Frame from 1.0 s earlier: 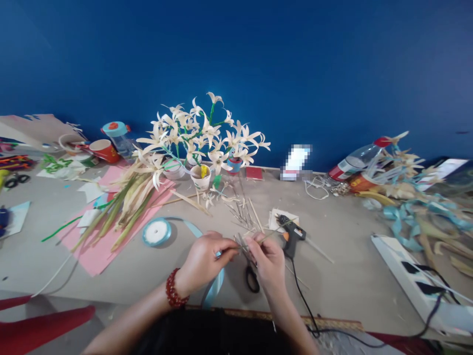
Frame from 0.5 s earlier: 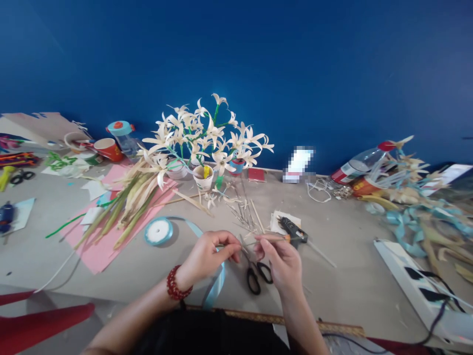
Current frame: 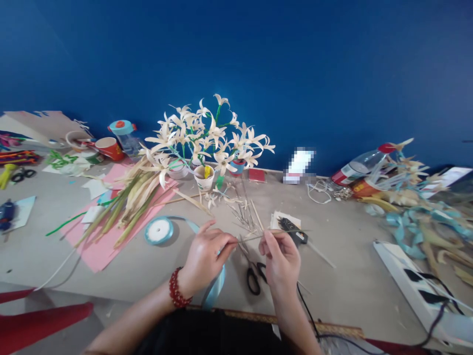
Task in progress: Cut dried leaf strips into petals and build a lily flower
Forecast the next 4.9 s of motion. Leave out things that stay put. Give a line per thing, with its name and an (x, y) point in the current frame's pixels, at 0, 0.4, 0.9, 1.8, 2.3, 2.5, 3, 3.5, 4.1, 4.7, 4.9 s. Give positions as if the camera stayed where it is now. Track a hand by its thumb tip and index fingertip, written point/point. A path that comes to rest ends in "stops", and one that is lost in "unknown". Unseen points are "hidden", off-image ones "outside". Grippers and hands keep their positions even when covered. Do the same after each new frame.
thin stem with small dried leaf strips: (243, 241) (241, 240) (238, 241) (234, 245) (235, 241) (236, 239) (234, 238) (232, 240) (232, 244) (231, 246) (233, 248)
left hand: (233, 242)/(237, 246) (230, 241)/(235, 244) (226, 238)/(228, 246) (229, 244)/(225, 248) (225, 241)/(230, 238) (225, 244)/(236, 242) (228, 239)/(233, 237) (225, 240)/(231, 244) (231, 242)/(229, 248) stops
right hand: (267, 233)/(268, 243) (269, 232)/(275, 243) (272, 232)/(275, 240) (248, 247)/(236, 241) (243, 242)/(243, 249) (243, 237)/(239, 245) (236, 243)/(235, 245) (238, 240)/(236, 242) (235, 248)/(232, 245) (240, 248)/(234, 250) (239, 249)/(233, 251)

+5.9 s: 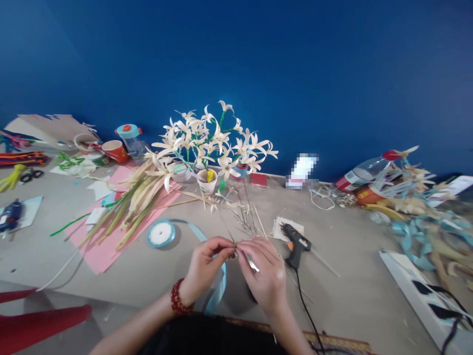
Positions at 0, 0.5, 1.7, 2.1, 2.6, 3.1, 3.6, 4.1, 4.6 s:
left hand: (233, 249)/(234, 250) (235, 246)/(234, 252) (234, 240)/(230, 249) (232, 242)/(232, 239) (230, 249)/(235, 247) (232, 245)/(234, 249) (228, 244)/(236, 246) (230, 250)/(235, 250) (213, 246)/(219, 249)
right hand: (242, 252)/(234, 250) (242, 252)/(239, 253) (259, 245)/(261, 229) (250, 245)/(249, 248) (251, 245)/(252, 249) (250, 257)/(241, 248) (244, 251)/(244, 255) (244, 253)/(242, 258) (233, 266)/(241, 239)

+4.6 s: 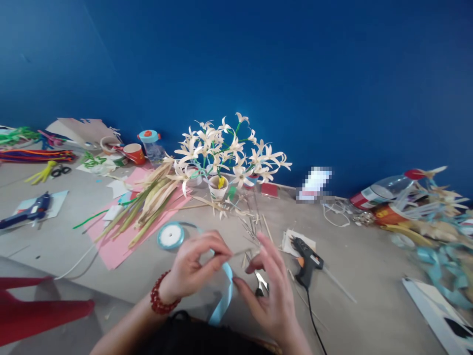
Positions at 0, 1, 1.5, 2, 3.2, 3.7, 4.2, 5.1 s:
left hand: (225, 253)/(231, 256) (175, 198)/(173, 180) (185, 198)/(187, 178) (187, 203)/(189, 181) (238, 259)/(246, 258) (243, 258)/(244, 257) (242, 253)/(243, 255) (245, 259)/(243, 259)
right hand: (242, 276)/(253, 249) (249, 268)/(244, 268) (250, 269)/(246, 268) (250, 270)/(245, 269) (257, 265)/(255, 273) (253, 266)/(250, 265) (252, 267)/(246, 265) (254, 265)/(247, 261)

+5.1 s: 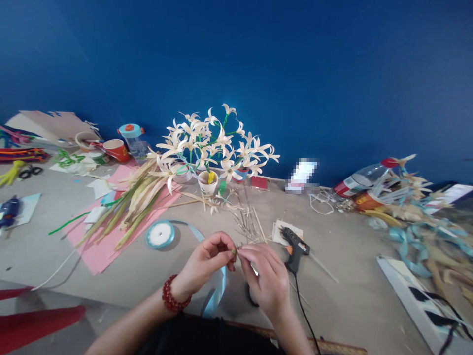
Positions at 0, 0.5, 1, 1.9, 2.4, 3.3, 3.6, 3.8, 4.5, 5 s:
left hand: (235, 252)/(234, 253) (236, 255)/(235, 254) (234, 255)/(235, 256) (237, 253)/(236, 255) (236, 252)/(234, 255) (237, 250)/(233, 249) (235, 248)/(234, 250) (234, 247)/(233, 249) (234, 249)/(235, 246) (235, 243)/(238, 241)
right hand: (245, 257)/(238, 255) (247, 256)/(240, 254) (245, 259)/(238, 258) (244, 256)/(242, 263) (244, 255)/(242, 260) (244, 252)/(237, 255) (244, 251)/(237, 252) (242, 251)/(237, 251) (244, 252)/(240, 252) (241, 258)/(234, 260)

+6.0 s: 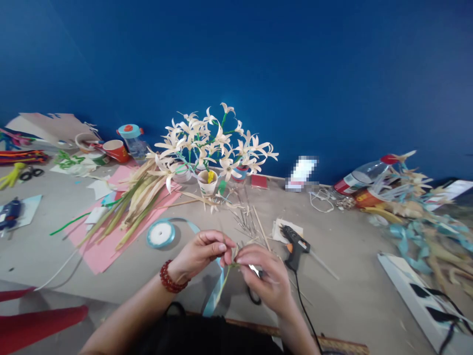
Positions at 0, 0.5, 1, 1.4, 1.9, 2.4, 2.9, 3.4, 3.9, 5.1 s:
thin stem with small dried leaf strips: (233, 262) (233, 257) (232, 257) (231, 253) (231, 255) (230, 257) (229, 261) (238, 255) (242, 254) (243, 250)
left hand: (228, 245)/(232, 245) (226, 251)/(231, 254) (214, 251)/(230, 248) (211, 248)/(225, 242) (213, 252)/(229, 245) (229, 252)/(231, 257) (232, 253)/(231, 256) (240, 264)/(237, 254) (237, 263)/(244, 250) (242, 248)/(240, 253)
right hand: (244, 263)/(239, 266) (245, 259)/(239, 259) (243, 257)/(237, 259) (241, 256)/(237, 258) (241, 256)/(236, 256) (241, 258)/(234, 257) (238, 262)/(230, 257) (245, 253)/(240, 255) (253, 247)/(248, 250) (263, 239)/(259, 242)

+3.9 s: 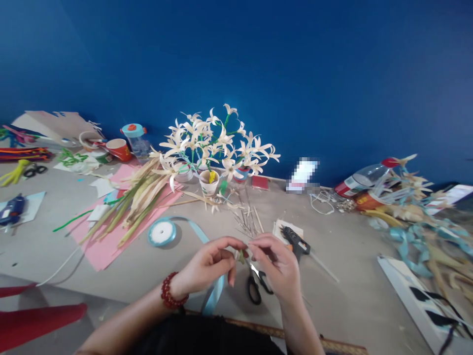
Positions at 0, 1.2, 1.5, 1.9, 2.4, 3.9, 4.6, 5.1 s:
left hand: (238, 262)/(245, 249) (243, 247)/(241, 252) (241, 246)/(240, 246) (244, 252)/(240, 251) (242, 258)/(244, 250) (239, 251)/(236, 259) (242, 261)/(238, 265) (235, 245)/(243, 258)
right hand: (254, 247)/(249, 249) (264, 238)/(260, 241) (249, 248)/(247, 244) (246, 248)/(247, 254) (250, 246)/(250, 252) (245, 252)/(244, 257) (248, 250)/(247, 257) (254, 245)/(254, 254)

